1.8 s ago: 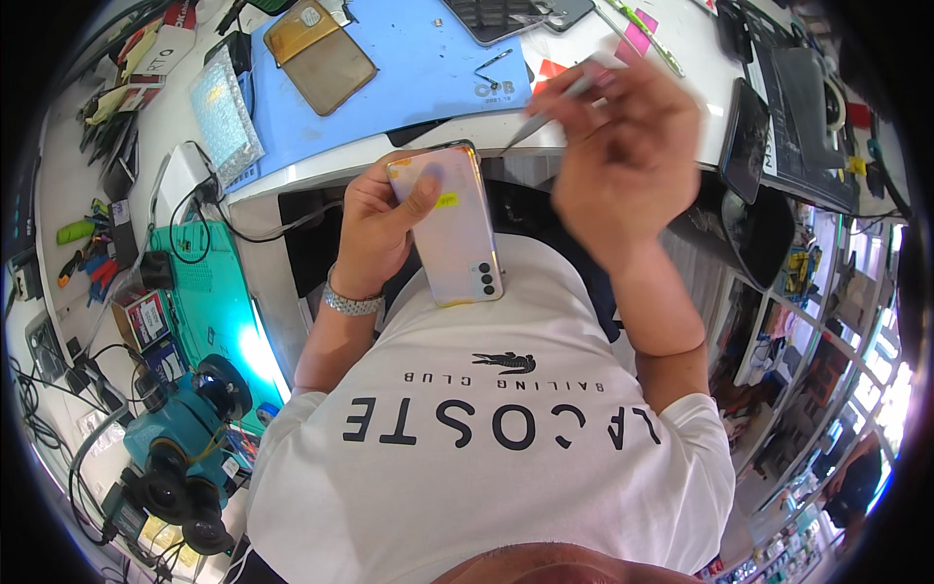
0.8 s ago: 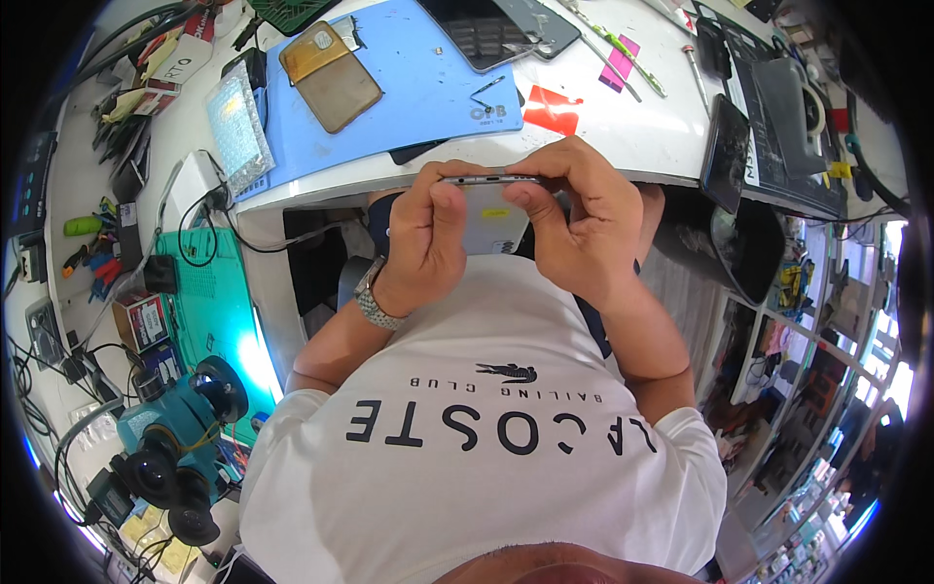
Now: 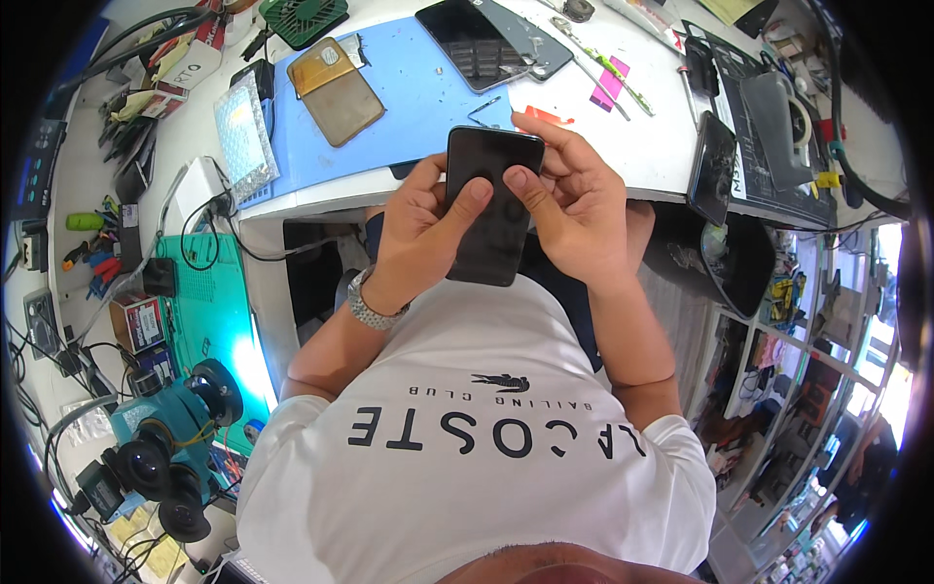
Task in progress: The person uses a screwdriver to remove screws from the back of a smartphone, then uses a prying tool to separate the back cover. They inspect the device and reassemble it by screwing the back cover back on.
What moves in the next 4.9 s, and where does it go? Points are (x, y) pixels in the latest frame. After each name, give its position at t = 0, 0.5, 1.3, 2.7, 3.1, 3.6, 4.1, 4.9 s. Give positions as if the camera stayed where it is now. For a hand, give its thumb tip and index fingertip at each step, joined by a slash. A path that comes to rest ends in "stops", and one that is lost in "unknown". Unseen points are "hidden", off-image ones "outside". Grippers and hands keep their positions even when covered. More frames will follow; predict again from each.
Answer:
silver-backed smartphone: (489, 203) (488, 207) (418, 147) (412, 169) (415, 178) (412, 169) (452, 187) (530, 136)
left hand: (480, 187)/(477, 165) (458, 191)/(468, 163) (366, 115)/(422, 93) (309, 161)/(438, 120) (316, 162)/(445, 131) (338, 143)/(442, 126) (448, 163)/(464, 146) (467, 138)/(458, 127)
right hand: (512, 176)/(513, 126) (505, 202)/(509, 170) (459, 211)/(468, 174) (467, 133)/(474, 129) (485, 99)/(500, 108) (531, 101)/(537, 103) (473, 135)/(478, 135) (596, 164)/(610, 145)

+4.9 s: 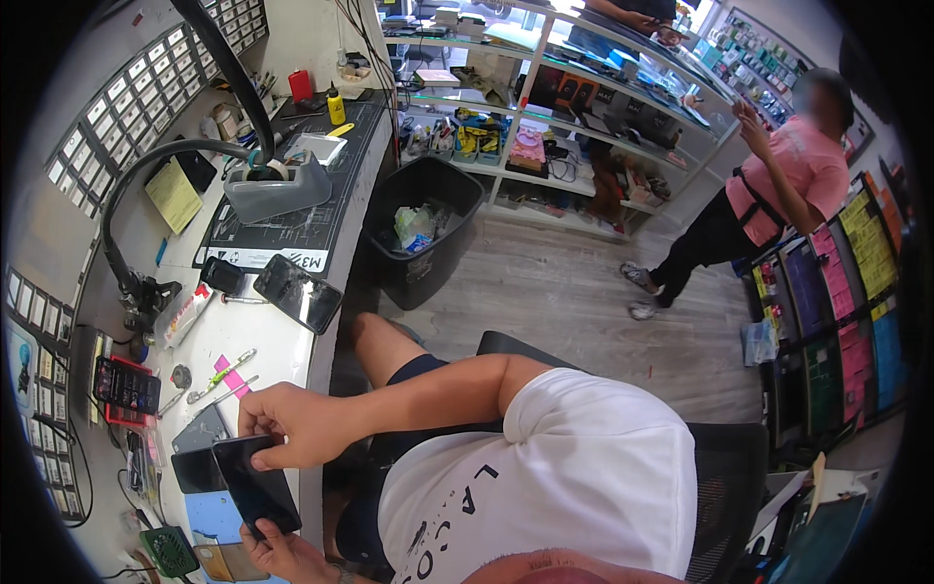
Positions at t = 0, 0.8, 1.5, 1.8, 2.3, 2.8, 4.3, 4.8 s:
silver-backed smartphone: (257, 485) (261, 485) (264, 471) (263, 456) (266, 471) (306, 498) (333, 507) (318, 502)
left hand: (261, 515)/(259, 509) (251, 520)/(258, 513) (269, 504)/(264, 507) (270, 492)/(257, 486) (281, 502)/(269, 494) (290, 502)/(295, 485) (331, 505)/(328, 484) (305, 499)/(304, 488)
right hand: (264, 465)/(254, 450) (280, 469)/(269, 452) (276, 450)/(263, 430) (267, 423)/(254, 415) (257, 427)/(255, 424) (271, 477)/(270, 473) (298, 492)/(293, 486) (287, 487)/(278, 480)

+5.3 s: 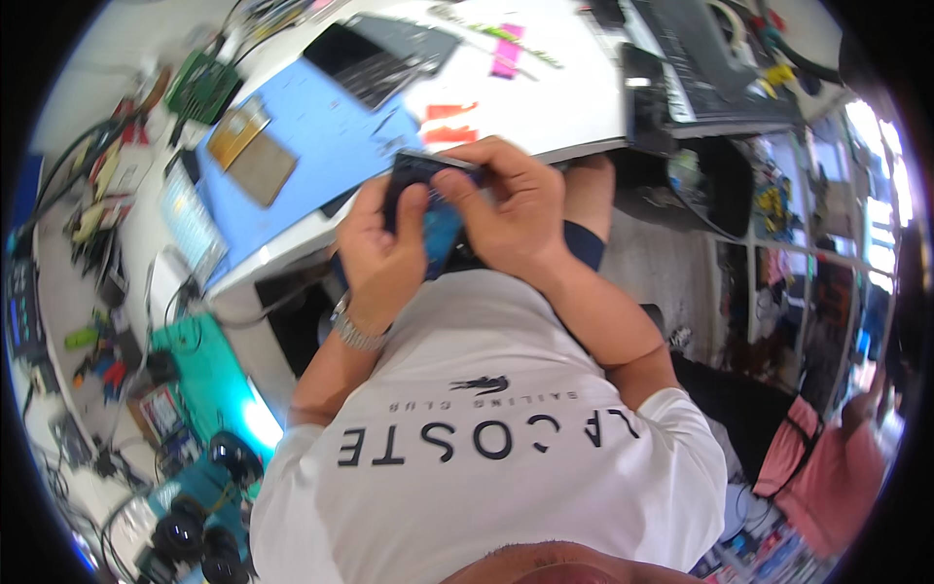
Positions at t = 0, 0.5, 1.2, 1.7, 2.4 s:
silver-backed smartphone: (430, 213) (406, 211) (428, 199) (443, 190) (465, 233)
piece of clear tape: hidden hidden hidden (767, 100) (517, 217)
left hand: (419, 189)/(417, 178) (396, 174)/(407, 179) (429, 166)/(426, 173) (437, 167)/(408, 183) (489, 224)/(453, 226)
right hand: (442, 180)/(443, 161) (768, 76)/(765, 74) (780, 66)/(766, 52) (760, 94)/(754, 93) (537, 208)/(544, 204)

